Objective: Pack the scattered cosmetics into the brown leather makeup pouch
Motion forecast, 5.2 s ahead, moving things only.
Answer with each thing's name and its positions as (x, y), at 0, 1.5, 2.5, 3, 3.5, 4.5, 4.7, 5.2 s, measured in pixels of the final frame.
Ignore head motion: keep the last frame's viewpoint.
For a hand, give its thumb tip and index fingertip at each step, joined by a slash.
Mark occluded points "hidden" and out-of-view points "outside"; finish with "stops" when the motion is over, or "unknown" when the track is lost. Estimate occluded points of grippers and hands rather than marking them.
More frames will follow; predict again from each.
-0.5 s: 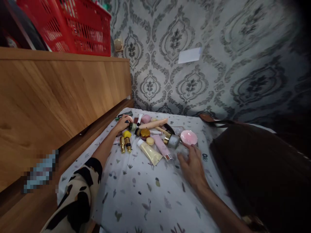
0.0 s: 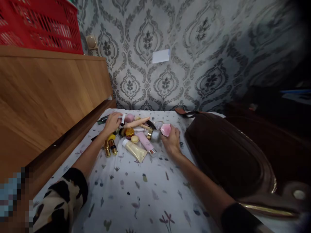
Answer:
left hand: (120, 121)/(125, 117) (135, 121)/(138, 117) (134, 121)/(136, 119) (132, 122)/(136, 118) (130, 119)/(134, 118) unknown
right hand: (162, 134)/(169, 125) (160, 129)/(155, 123) (158, 130)/(152, 120) (157, 122)/(159, 115) (157, 122)/(162, 121) (163, 139)/(161, 135) stops

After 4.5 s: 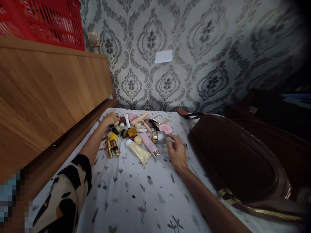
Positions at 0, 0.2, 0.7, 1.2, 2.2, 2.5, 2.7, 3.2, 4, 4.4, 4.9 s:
frosted jar with gold lid: (159, 137) (159, 137) (159, 137) (158, 137) (169, 138) stops
right hand: (168, 140)/(165, 136) (168, 139)/(166, 136) (169, 139)/(165, 138) (162, 141)/(163, 134) (165, 142)/(173, 134) stops

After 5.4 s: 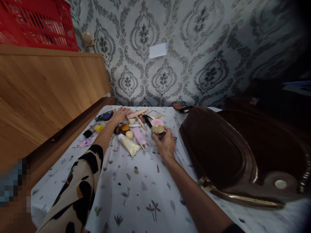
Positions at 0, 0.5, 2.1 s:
left hand: (124, 115)/(129, 109) (126, 113)/(131, 108) (92, 142)/(95, 131)

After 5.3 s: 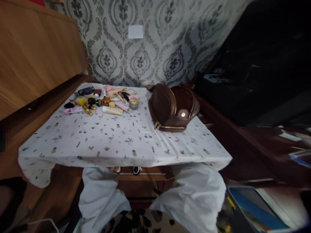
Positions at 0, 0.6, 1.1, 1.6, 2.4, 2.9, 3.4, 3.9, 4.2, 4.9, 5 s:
frosted jar with gold lid: (134, 104) (134, 104) (134, 104) (134, 104) (136, 103) (138, 107) (131, 115) (131, 114) (132, 113) stops

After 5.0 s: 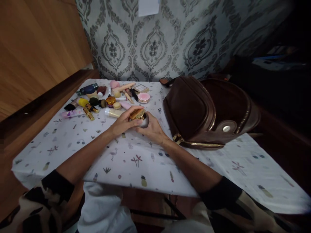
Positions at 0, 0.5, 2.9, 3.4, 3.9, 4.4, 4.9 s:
frosted jar with gold lid: (140, 117) (145, 110) (144, 107) (158, 101) (155, 108) (153, 110) (156, 109)
right hand: (133, 126)/(137, 116) (150, 105)/(136, 107) (139, 114)/(146, 97) (166, 96)/(160, 95) (154, 107)/(157, 104) (149, 113)/(154, 106) (152, 113)/(157, 105)

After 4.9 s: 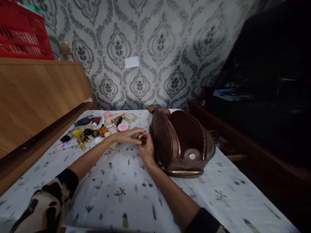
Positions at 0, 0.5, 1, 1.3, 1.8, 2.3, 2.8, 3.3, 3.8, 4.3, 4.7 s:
frosted jar with gold lid: (140, 137) (138, 121) (142, 118) (140, 122) (137, 137) (133, 150) (129, 151) (129, 149) (132, 147) stops
left hand: (140, 140)/(144, 132) (144, 122)/(140, 123) (148, 118)/(144, 114) (147, 116)/(141, 116) (142, 132)/(139, 134) (134, 159)/(134, 142) (136, 160)/(131, 142) (128, 146)/(130, 145) (131, 149)/(129, 143) (132, 151)/(129, 138) (134, 156)/(130, 138)
right hand: (137, 141)/(142, 133) (140, 141)/(145, 133) (140, 142)/(143, 135) (141, 141)/(143, 134) (146, 137)/(146, 132) (141, 137)/(137, 139) (132, 141)/(132, 148) (133, 142)/(132, 146) (137, 140)/(135, 144) (136, 138)/(135, 144) (138, 137)/(136, 145)

